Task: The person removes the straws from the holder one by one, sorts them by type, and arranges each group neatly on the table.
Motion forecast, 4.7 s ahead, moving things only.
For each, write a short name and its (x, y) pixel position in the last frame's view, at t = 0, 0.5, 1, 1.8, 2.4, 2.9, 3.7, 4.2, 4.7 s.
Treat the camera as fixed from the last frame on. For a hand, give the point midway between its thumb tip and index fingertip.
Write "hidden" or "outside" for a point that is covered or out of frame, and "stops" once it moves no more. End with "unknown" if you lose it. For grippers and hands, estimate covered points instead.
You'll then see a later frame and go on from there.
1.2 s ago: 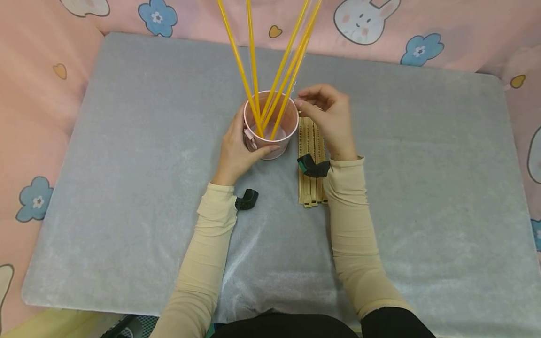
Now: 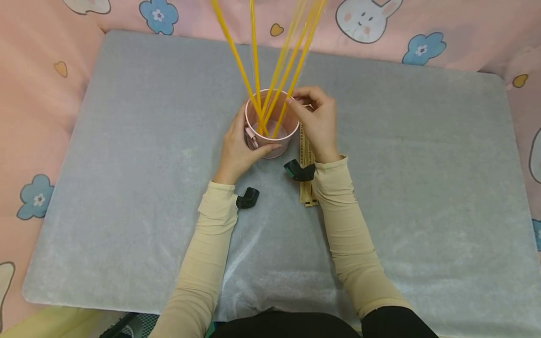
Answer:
yellow straw in clear wrapper: (300, 66) (298, 64) (305, 76) (342, 70) (383, 65) (405, 64) (414, 66) (384, 78) (364, 88)
right hand: (296, 98) (297, 97) (299, 100) (332, 83) (366, 76) (382, 75) (394, 75) (382, 84) (363, 105)

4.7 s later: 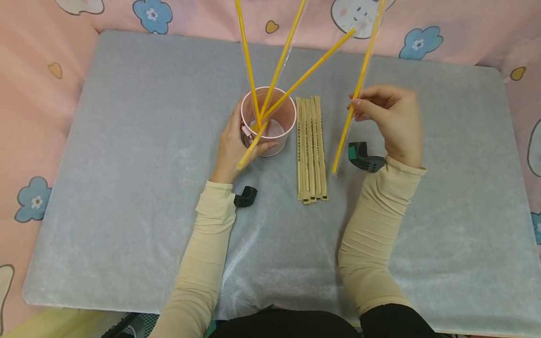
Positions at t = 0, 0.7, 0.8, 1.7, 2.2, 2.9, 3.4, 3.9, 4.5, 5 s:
yellow straw in clear wrapper: (359, 84) (333, 125) (332, 130) (328, 147) (327, 147) (328, 148) (329, 150) stops
right hand: (358, 101) (339, 134) (338, 137) (334, 147) (333, 147) (334, 150) (335, 150) (334, 152) (336, 151) (339, 143)

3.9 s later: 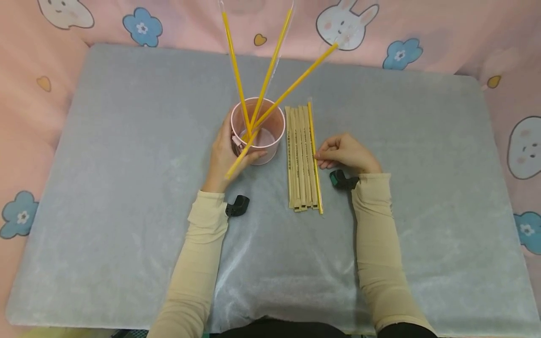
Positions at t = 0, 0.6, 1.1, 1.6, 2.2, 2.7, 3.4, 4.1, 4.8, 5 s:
yellow straw in clear wrapper: (243, 155) (243, 155) (243, 155) (243, 155) (243, 155) (242, 156) (243, 153) (297, 93) (345, 87) (363, 84)
right hand: (323, 158) (325, 157) (327, 149) (320, 143) (272, 143) (256, 148) (257, 147) (289, 125) (320, 112) (331, 108)

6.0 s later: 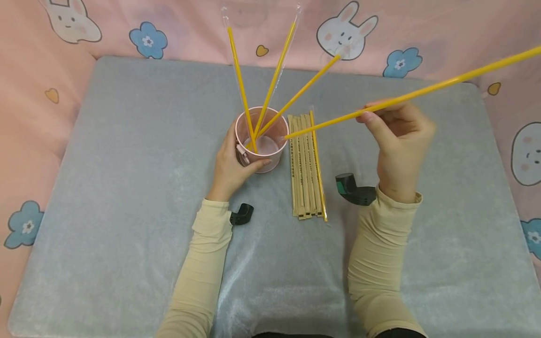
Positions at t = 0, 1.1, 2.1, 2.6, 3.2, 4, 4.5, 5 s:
yellow straw in clear wrapper: (410, 96) (419, 99) (411, 97) (382, 106) (357, 131) (344, 143) (334, 153) (330, 157)
right hand: (371, 109) (390, 109) (383, 122) (374, 129) (358, 145) (347, 151) (339, 155) (334, 157)

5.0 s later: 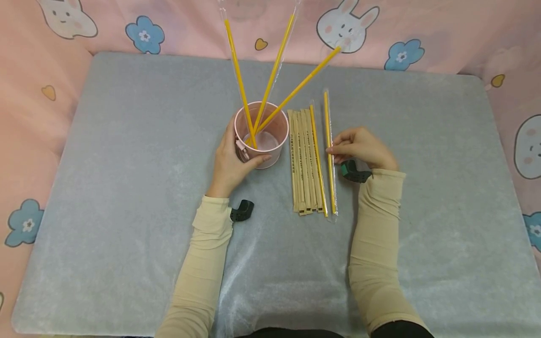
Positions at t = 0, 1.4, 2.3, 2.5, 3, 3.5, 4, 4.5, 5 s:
yellow straw in clear wrapper: (330, 152) (325, 161) stops
right hand: (335, 152) (329, 158) (330, 159) (329, 159) (331, 156) (333, 152) (334, 144) (330, 129) (318, 117)

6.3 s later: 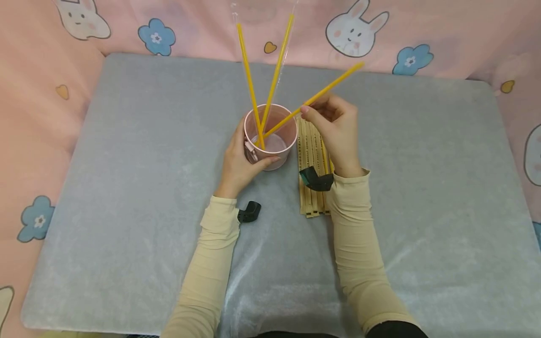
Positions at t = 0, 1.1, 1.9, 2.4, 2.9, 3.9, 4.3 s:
yellow straw in clear wrapper: (314, 100) (340, 95) (343, 95) (354, 93) (365, 93) (397, 93) (411, 93)
right hand: (310, 108) (340, 99) (345, 99) (354, 96) (365, 95) (399, 94) (412, 94)

